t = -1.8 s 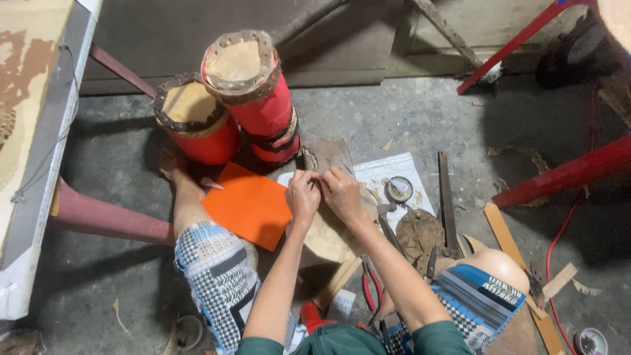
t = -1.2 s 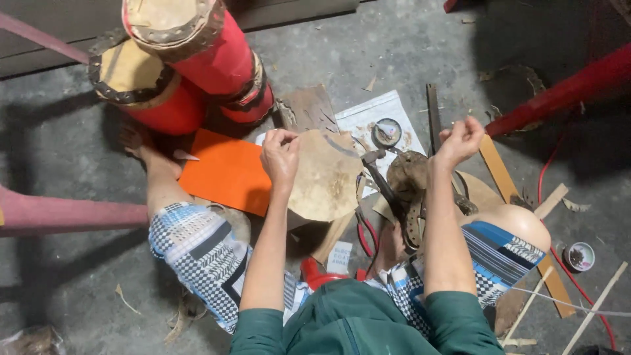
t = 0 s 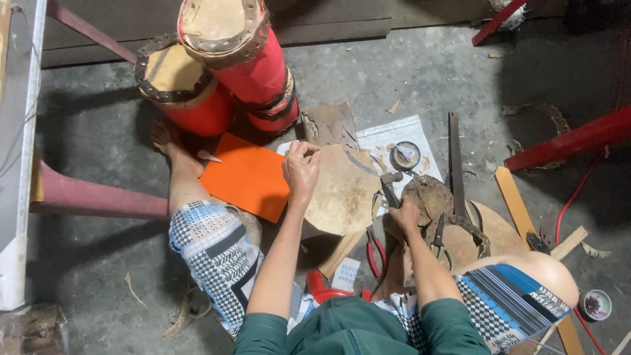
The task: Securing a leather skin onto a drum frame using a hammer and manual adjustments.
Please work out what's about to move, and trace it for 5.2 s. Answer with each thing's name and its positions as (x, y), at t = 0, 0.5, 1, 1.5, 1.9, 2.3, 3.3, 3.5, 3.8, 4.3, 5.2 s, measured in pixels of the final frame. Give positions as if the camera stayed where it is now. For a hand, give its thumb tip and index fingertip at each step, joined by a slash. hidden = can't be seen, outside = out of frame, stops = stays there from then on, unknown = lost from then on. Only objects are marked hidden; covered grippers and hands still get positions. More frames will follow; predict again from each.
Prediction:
claw hammer with black handle: (392, 197) (420, 161) (352, 145) (341, 141) (346, 140) (347, 140) (345, 152) (342, 149) (350, 143) (340, 152) (340, 149)
right hand: (392, 208)/(401, 203) (414, 160)/(418, 170) (351, 156)/(352, 133) (337, 152)/(341, 139) (341, 149)/(343, 130) (340, 148)/(342, 129) (340, 159)/(345, 149) (340, 158)/(345, 142) (340, 154)/(346, 136) (340, 157)/(341, 136) (338, 157)/(339, 136)

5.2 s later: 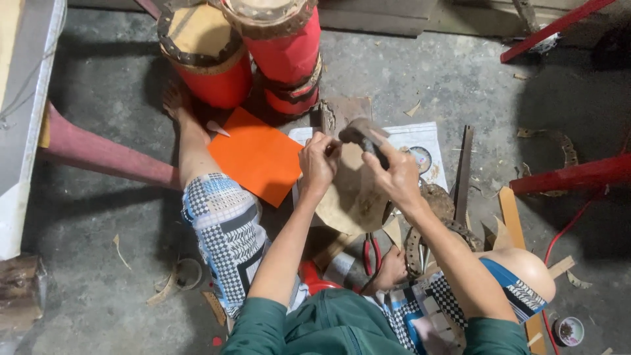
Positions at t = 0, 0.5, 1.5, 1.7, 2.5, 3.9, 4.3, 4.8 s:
claw hammer with black handle: (373, 147) (387, 143) (372, 148) (388, 142) (389, 141) (390, 149) stops
right hand: (364, 154)/(367, 133) (369, 151)/(372, 129) (362, 155)/(365, 133) (369, 153)/(372, 131) (372, 150)/(377, 128) (369, 155)/(385, 161) (371, 155)/(379, 151) (368, 156)/(375, 135)

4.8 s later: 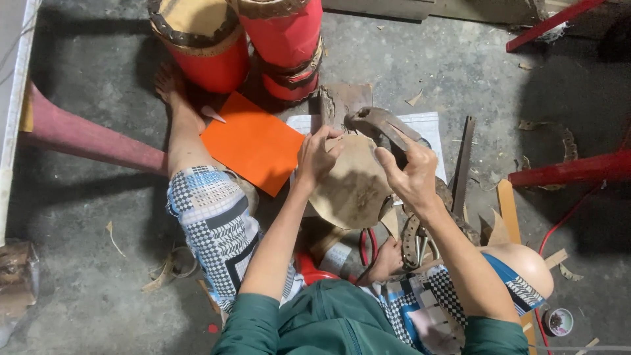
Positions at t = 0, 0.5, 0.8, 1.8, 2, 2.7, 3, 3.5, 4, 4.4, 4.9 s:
claw hammer with black handle: (394, 140) (398, 140) (405, 159) (401, 178) (399, 178) (400, 173) (401, 177) (394, 155) (364, 142) (369, 140) (378, 145)
left hand: (342, 146)/(340, 136) (340, 147)/(344, 134) (342, 147)/(348, 134) (333, 147)/(330, 131) (350, 152)/(331, 131) (348, 154)/(333, 128) (346, 153)/(331, 127) (336, 156)/(336, 135) stops
right hand: (372, 148)/(380, 127) (384, 144)/(388, 125) (379, 151)/(397, 131) (370, 162)/(381, 157) (372, 161)/(385, 158) (367, 163)/(379, 156) (372, 162)/(383, 159) (379, 159)/(390, 152) (357, 147)/(367, 145) (364, 147)/(375, 147) (364, 147)/(365, 132)

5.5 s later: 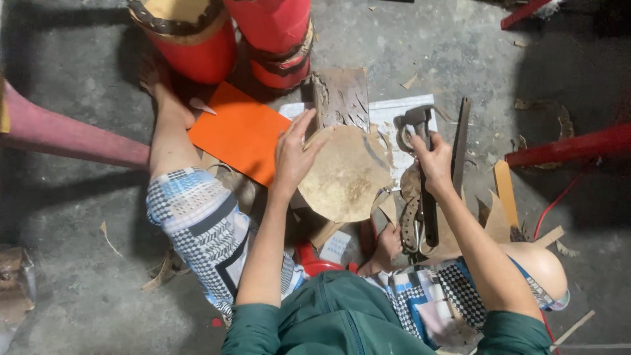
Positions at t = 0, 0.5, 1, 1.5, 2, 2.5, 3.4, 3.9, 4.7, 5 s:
claw hammer with black handle: (426, 166) (405, 201) (400, 210) (418, 237) stops
drum frame topped with round tan leather skin: (343, 174) (346, 168) (345, 168) (344, 168) (342, 163) (345, 164) (347, 159) (346, 160) (348, 158) (352, 155)
left hand: (327, 139)/(317, 111) (305, 157)/(286, 139) (307, 166)/(299, 145) (306, 165)/(297, 145) (304, 160)/(295, 140) (318, 163)/(299, 141) (360, 204)/(361, 187) (361, 207)/(360, 188) (319, 176)/(292, 157) (335, 183)/(298, 152)
right hand: (417, 136)/(419, 138) (388, 185)/(399, 183) (392, 189)/(403, 188) (411, 149)/(405, 129) (375, 148)/(383, 123) (383, 148)/(389, 126) (431, 154)/(427, 145) (428, 154)/(424, 146) (381, 156)/(393, 133) (390, 149)/(401, 124)

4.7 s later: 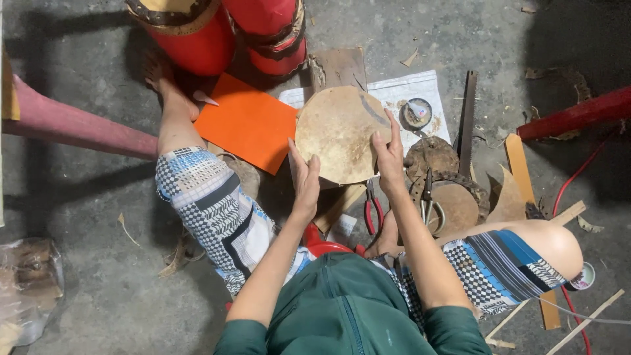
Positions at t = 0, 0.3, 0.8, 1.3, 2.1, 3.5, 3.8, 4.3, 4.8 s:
left hand: (314, 155)/(289, 140) (331, 161)/(294, 134) (330, 178)/(329, 165) (328, 178)/(327, 164) (329, 182)/(326, 166) (332, 179)/(329, 165) (333, 178)/(330, 165) (330, 176)/(322, 156) (306, 155)/(292, 137)
right hand: (374, 129)/(385, 106) (382, 121)/(391, 95) (376, 130)/(385, 107) (374, 126)/(386, 107) (378, 129)/(387, 107) (405, 137)/(405, 132) (364, 160)/(391, 131) stops

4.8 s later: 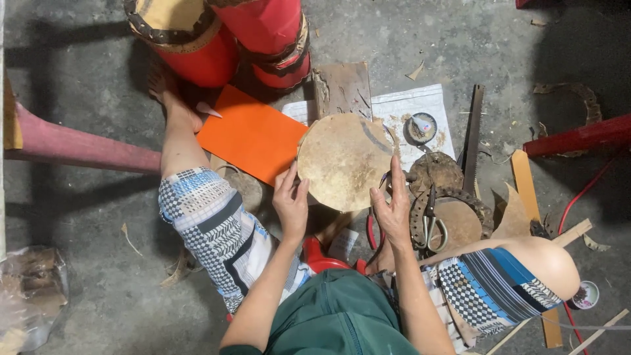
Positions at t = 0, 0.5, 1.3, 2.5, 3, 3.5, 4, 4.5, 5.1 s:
left hand: (307, 180)/(294, 161) (305, 165)/(295, 146) (329, 193)/(328, 178) (321, 187)/(323, 177) (329, 198)/(327, 183) (329, 195)/(326, 183) (353, 202)/(348, 187) (362, 199)/(365, 193) (363, 199)/(366, 193)
right hand: (371, 186)/(397, 155) (375, 173)/(396, 142) (385, 169)/(396, 144) (404, 172)/(398, 163) (403, 172)/(398, 163) (369, 183)/(394, 158) (362, 187)/(392, 160) (383, 167)/(400, 146) (383, 138)/(382, 124)

